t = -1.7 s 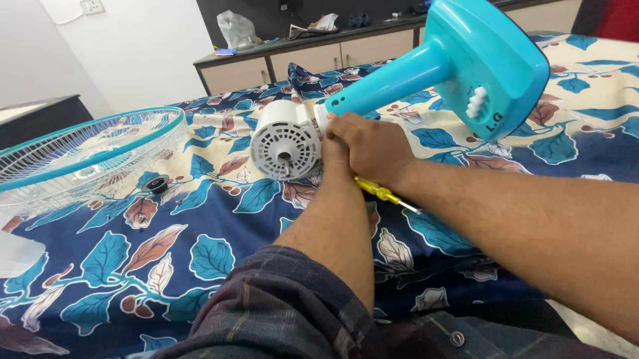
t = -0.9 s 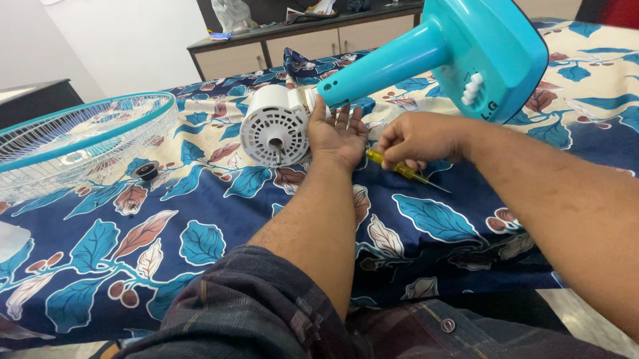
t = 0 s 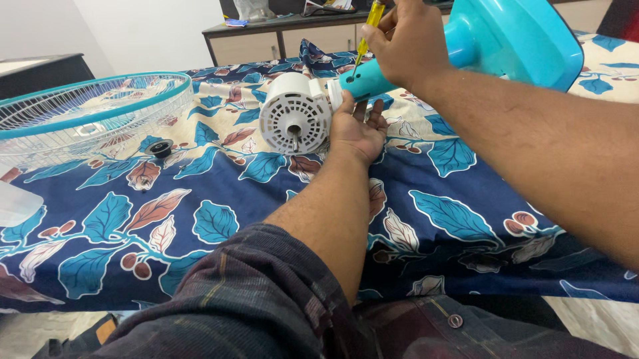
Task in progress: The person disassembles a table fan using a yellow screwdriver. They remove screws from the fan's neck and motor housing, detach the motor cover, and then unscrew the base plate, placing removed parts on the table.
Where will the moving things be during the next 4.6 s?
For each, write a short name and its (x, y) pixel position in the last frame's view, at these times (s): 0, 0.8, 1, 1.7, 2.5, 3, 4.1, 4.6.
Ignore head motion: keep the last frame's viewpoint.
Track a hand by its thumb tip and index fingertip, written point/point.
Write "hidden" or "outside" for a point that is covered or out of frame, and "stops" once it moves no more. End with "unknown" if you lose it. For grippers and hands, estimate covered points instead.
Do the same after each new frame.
yellow screwdriver: (367, 35) (372, 36) (365, 34) (355, 27) (356, 27) (354, 26) (347, 28) (326, 49)
left hand: (343, 90)/(360, 91) (345, 90)/(363, 91) (345, 92)/(364, 93) (350, 95)/(377, 99) (372, 113)/(373, 104) (375, 104)/(378, 98) (339, 7)/outside (326, 35)/(315, 27)
right hand: (369, 29)/(381, 8) (368, 28)/outside (365, 31)/outside (348, 17)/outside (354, 16)/outside (350, 12)/outside (348, 21)/(352, 2) (388, 118)/(381, 115)

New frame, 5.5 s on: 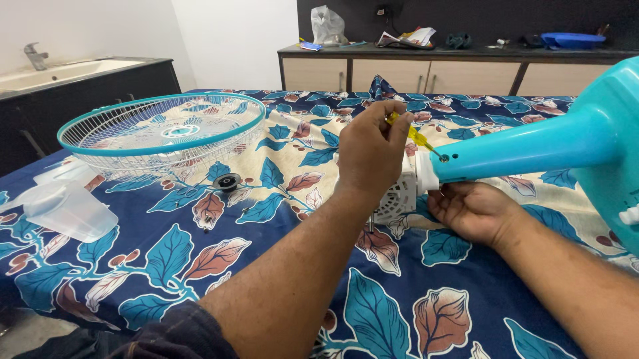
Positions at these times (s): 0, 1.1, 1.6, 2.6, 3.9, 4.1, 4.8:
yellow screwdriver: (416, 137) (417, 144) (418, 145) (486, 126) (471, 117) (469, 119) (491, 117)
left hand: (408, 115)/(402, 108) (408, 104)/(386, 134) (404, 122)/(400, 122) (471, 198)/(479, 199) (461, 193)/(457, 179) (462, 191)/(457, 177) (474, 188)/(469, 178)
right hand: (447, 177)/(436, 174) (448, 182)/(436, 176) (446, 195)/(431, 195) (476, 125)/(520, 98) (475, 102)/(478, 69) (467, 107)/(472, 83) (511, 91)/(514, 71)

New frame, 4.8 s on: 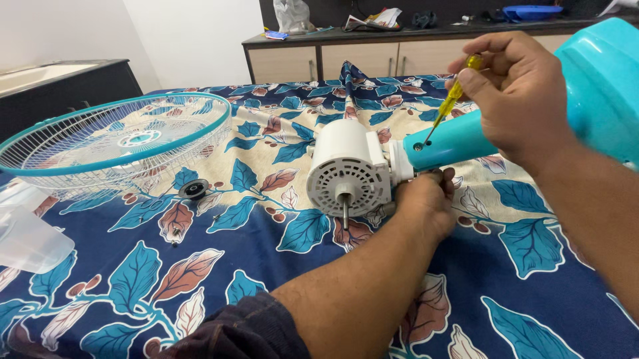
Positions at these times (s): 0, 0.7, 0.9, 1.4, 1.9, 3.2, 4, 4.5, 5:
yellow screwdriver: (450, 100) (442, 175) (441, 175) (443, 177) (464, 117) hidden (441, 185) stops
teal fan stand with base: (579, 100) (579, 100) (579, 100) (579, 100) (579, 100) (579, 100) (557, 101) (535, 100) (535, 102)
white fan motor housing: (347, 169) (347, 169) (347, 169) (347, 169) (347, 169) (343, 178) (356, 121) (350, 138) (350, 140)
long metal bolt: (417, 147) (417, 145) (418, 146) (419, 147) (430, 127) hidden (430, 181) (427, 177) (420, 174)
left hand: (444, 171)/(438, 162) (410, 150)/(440, 156) (409, 151)/(441, 159) (411, 152)/(436, 156) (416, 151)/(445, 156) (371, 194)/(364, 232) (361, 132)/(359, 155) (363, 152)/(353, 176) (396, 166)/(389, 173)
right hand: (468, 72)/(468, 51) (426, 152)/(424, 134) (419, 152)/(418, 141) (422, 157)/(419, 140) (435, 118)/(441, 114) (434, 186)/(443, 184) (426, 189)/(431, 176) (424, 188)/(430, 173) (431, 189)/(422, 170)

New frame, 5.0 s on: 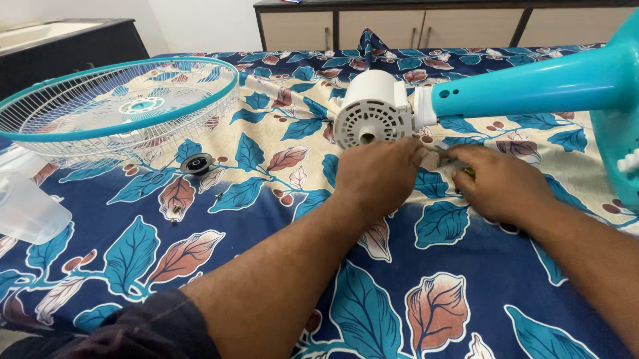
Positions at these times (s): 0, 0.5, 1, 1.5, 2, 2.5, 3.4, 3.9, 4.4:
yellow screwdriver: (468, 174) (478, 175) (476, 176) (482, 174) (484, 186) (412, 215) (266, 189) stops
long metal bolt: (446, 160) (448, 161) (449, 163) (460, 160) (451, 171) (361, 200) (225, 186) hidden hidden
small white plastic cap: (455, 166) (450, 165) (460, 170) (467, 164) (463, 179) (379, 205) (245, 183) (230, 181) (231, 180)
white plastic knob: (429, 158) hidden hidden hidden (406, 193) (315, 179) (153, 172) (195, 188) (198, 185)
left hand: (425, 149)/(415, 157) (414, 183)/(402, 173) (428, 186)/(417, 172) (424, 190)/(414, 182) (425, 202)/(413, 197) (332, 187)/(326, 183) (166, 173)/(166, 165) (190, 193)/(201, 174) (194, 197)/(199, 168)
right hand: (460, 176)/(450, 155) (462, 177)/(465, 163) (459, 183)/(460, 162) (463, 179)/(470, 154) (464, 189)/(467, 166) (383, 222)/(382, 193) (248, 195)/(257, 177) (253, 197)/(240, 184) (248, 194)/(246, 184)

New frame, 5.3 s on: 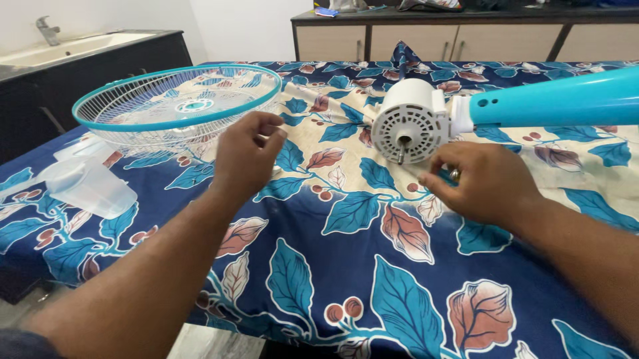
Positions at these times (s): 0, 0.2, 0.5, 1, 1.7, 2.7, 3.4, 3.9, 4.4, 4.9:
yellow screwdriver: (454, 175) (487, 170) (545, 183) (544, 160) (543, 174) (517, 190) (500, 210) stops
teal fan stand with base: (584, 100) (584, 100) (584, 100) (615, 88) (601, 123) (605, 125) (586, 125) stops
white fan motor housing: (410, 121) (410, 121) (409, 121) (413, 118) (420, 117) stops
left hand: (282, 132)/(279, 124) (362, 148)/(357, 143) (399, 140)/(396, 158) (407, 147)/(400, 174) (414, 145)/(409, 172) (426, 159)/(414, 175) (393, 137)/(375, 134) (406, 129)/(390, 118) (407, 137)/(391, 126) (412, 134)/(391, 124)
right hand: (426, 183)/(438, 176) (472, 181)/(473, 167) (510, 118)/(507, 141) (585, 81)/(571, 100) (565, 113)/(557, 134) (499, 131)/(505, 144) (463, 141)/(480, 129) (448, 139)/(468, 132) (445, 140)/(466, 139) (445, 139)/(475, 128)

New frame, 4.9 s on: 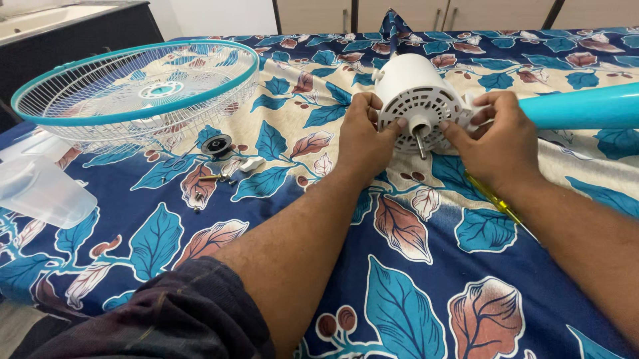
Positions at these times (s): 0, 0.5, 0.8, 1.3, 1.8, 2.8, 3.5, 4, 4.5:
white fan motor housing: (417, 103) (412, 97) (410, 97) (404, 88) (406, 93) (413, 101) (419, 101) stops
left hand: (406, 119)/(383, 109) (408, 120)/(388, 100) (405, 121)/(387, 102) (415, 107)/(395, 99) (421, 112)/(395, 100) (411, 120)/(404, 96) (401, 147)/(381, 127) (410, 146)/(384, 123) (401, 140)/(382, 127)
right hand: (443, 125)/(476, 112) (417, 118)/(434, 83) (421, 118)/(434, 88) (420, 117)/(426, 96) (416, 120)/(430, 94) (419, 117)/(418, 94) (442, 126)/(461, 98) (442, 132)/(470, 112) (438, 138)/(473, 115)

